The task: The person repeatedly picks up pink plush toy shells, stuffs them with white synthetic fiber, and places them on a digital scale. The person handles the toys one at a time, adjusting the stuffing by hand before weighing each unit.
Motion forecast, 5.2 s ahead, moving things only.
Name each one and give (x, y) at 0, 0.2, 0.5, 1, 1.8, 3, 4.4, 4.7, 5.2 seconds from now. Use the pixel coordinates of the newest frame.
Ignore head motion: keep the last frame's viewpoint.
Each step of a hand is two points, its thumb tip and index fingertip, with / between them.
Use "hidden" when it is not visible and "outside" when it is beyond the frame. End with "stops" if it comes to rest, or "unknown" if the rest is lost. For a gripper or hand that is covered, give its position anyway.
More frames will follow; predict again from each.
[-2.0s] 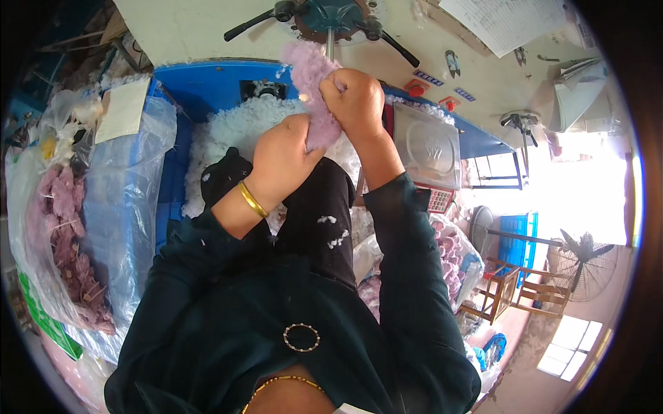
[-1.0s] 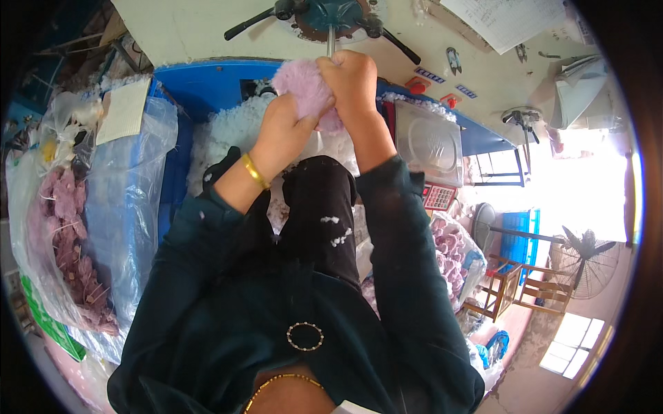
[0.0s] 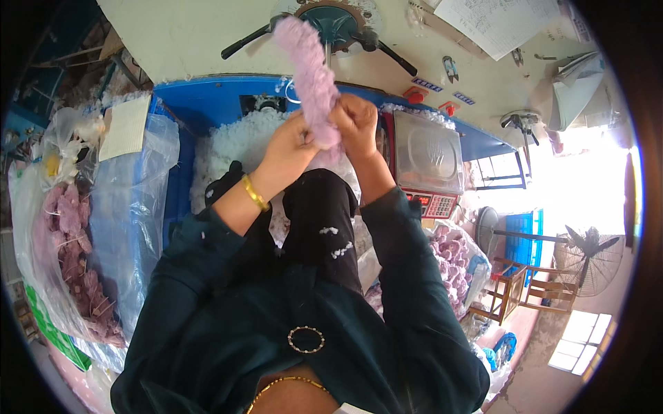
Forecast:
pink plush bunny toy: (314, 91) (313, 88) (303, 91) (310, 116) (296, 110) (324, 87) (429, 158) (406, 152) hidden
left hand: (324, 138)/(329, 121) (323, 140)/(331, 122) (315, 126)/(317, 108) (304, 127)/(313, 113) (331, 119)/(334, 109) (324, 149)/(314, 117) (104, 240)/(98, 242) (107, 262)/(98, 273) (203, 184)/(199, 167)
right hand: (331, 108)/(341, 117) (329, 106)/(340, 114) (320, 89)/(336, 102) (323, 103)/(336, 116) (320, 160)/(323, 99) (327, 85)/(330, 71) (455, 148)/(456, 155) (409, 165)/(416, 153) (347, 223)/(330, 215)

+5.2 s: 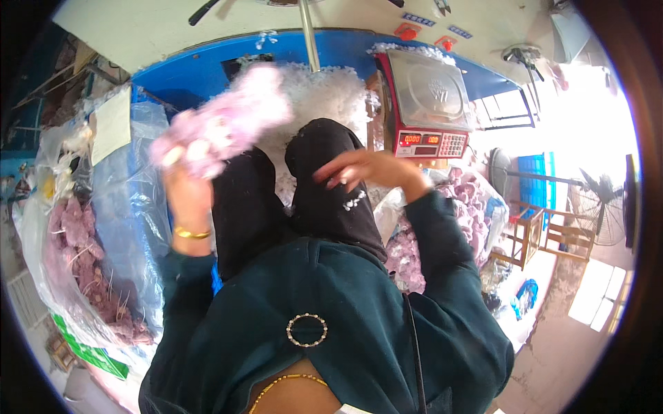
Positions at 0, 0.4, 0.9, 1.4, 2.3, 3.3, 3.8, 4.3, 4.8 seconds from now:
pink plush bunny toy: (220, 126) (327, 133) (305, 117) (304, 79) (315, 76) (310, 70) (312, 103) (295, 63) (295, 57)
left hand: (195, 157)/(188, 141) (253, 167)/(300, 143) (295, 158)/(303, 136) (294, 72)/(294, 59) (298, 81)/(296, 67) (300, 101)/(282, 78) (279, 92)/(291, 85) (266, 43)/(305, 46) (313, 110)/(297, 95)
right hand: (354, 171)/(335, 165) (313, 125)/(307, 114) (321, 167)/(305, 133) (323, 88)/(330, 68) (320, 46)/(331, 40) (308, 32)/(319, 28) (333, 98)/(304, 80) (306, 59)/(326, 60) (306, 53)/(325, 59)

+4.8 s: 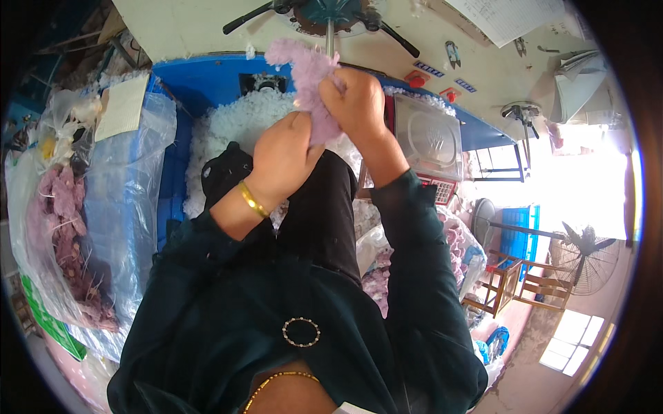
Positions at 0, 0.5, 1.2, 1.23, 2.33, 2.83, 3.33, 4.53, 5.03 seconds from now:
pink plush bunny toy: (313, 88) (306, 83) (314, 69) (313, 69) (285, 48) (286, 48) (299, 95) (309, 69) (315, 48)
left hand: (319, 140)/(308, 124) (328, 108)/(318, 121) (324, 82)/(324, 91) (325, 82)/(323, 90) (282, 109)/(283, 98) (281, 91)/(279, 66) (280, 89)/(301, 91) (303, 109)/(292, 80) (291, 84)/(287, 70)
right hand: (324, 86)/(339, 94) (317, 51)/(329, 58) (319, 38)/(330, 49) (319, 39)/(330, 50) (294, 80)/(305, 80) (300, 59)/(308, 63) (323, 96)/(330, 104) (302, 124)/(325, 75) (303, 106)/(325, 68)

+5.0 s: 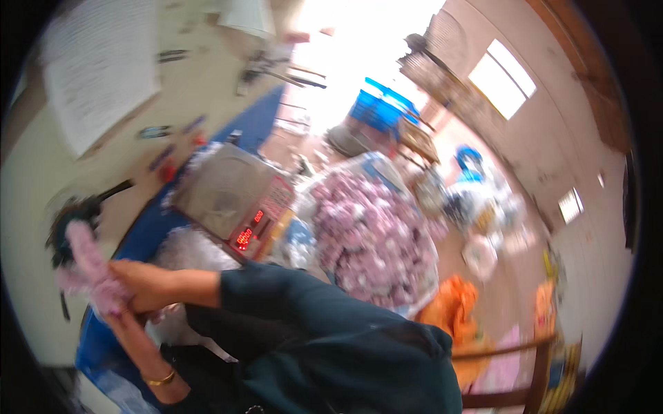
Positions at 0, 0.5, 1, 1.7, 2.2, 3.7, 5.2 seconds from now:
pink plush bunny toy: (95, 274) (122, 314) (226, 189) (185, 209) hidden hidden hidden
pink plush bunny toy: hidden hidden hidden hidden hidden (157, 336) (121, 311)
left hand: (116, 307)/(108, 296) (146, 339)/(134, 325) (164, 366)/(166, 360) (180, 393)/(181, 392) unknown
right hand: (131, 316)/(110, 280) (166, 332)/(133, 294) (228, 186)/(232, 173) (214, 206)/(203, 205) (291, 191)/(289, 187) (178, 358)/(152, 342) (137, 298)/(125, 275)

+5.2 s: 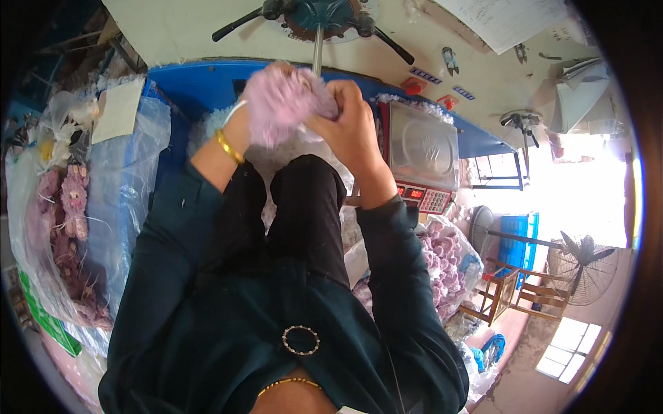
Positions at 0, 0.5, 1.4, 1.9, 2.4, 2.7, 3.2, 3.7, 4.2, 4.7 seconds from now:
pink plush bunny toy: (285, 101) (308, 107) (318, 105) (308, 139) (292, 130) (308, 77) (300, 90) (297, 119) (299, 119) (320, 72)
left hand: (283, 86)/(301, 81) (289, 86)/(302, 88) (308, 133)/(293, 110) (284, 118)/(297, 114) (286, 91)/(306, 103) (323, 129)/(305, 115) (292, 89)/(297, 101) (312, 144)/(305, 135) (293, 134)/(302, 126) (318, 128)/(322, 102)
right hand: (311, 115)/(328, 93) (328, 64)/(338, 58) (335, 53)/(339, 56) (336, 139)/(312, 128) (304, 132)/(325, 137) (313, 60)/(329, 67) (311, 61)/(326, 72) (312, 84)/(327, 96) (316, 92)/(330, 102) (326, 87)/(324, 93)

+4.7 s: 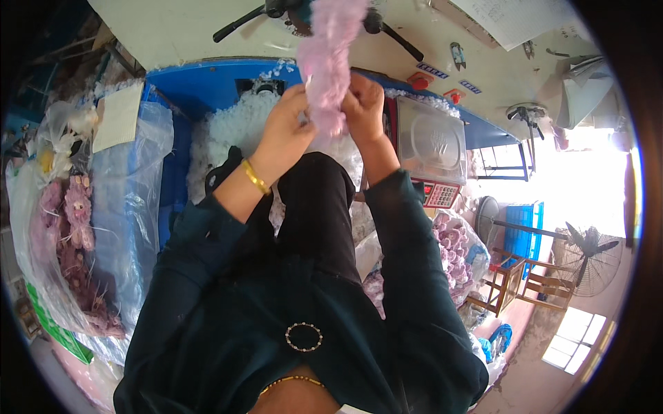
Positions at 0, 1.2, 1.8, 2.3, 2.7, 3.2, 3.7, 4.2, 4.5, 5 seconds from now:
pink plush bunny toy: (327, 72) (336, 101) (321, 87) (333, 93) (348, 104) (320, 108) (391, 134) (431, 149) (425, 149) (324, 90)
left hand: (327, 130)/(331, 104) (334, 92)/(347, 94) (344, 126)/(340, 98) (337, 138)/(318, 98) (351, 133)/(329, 87) (319, 133)/(302, 100) (249, 159)/(253, 141) (220, 178)/(225, 177) (244, 182)/(247, 175) (324, 146)/(316, 106)
right hand: (334, 88)/(332, 94) (364, 92)/(366, 97) (332, 134)/(337, 80) (311, 139)/(336, 92) (317, 131)/(345, 84) (296, 137)/(323, 91) (384, 143)/(397, 125) (469, 144)/(480, 160) (424, 131)/(434, 138) (320, 140)/(331, 106)

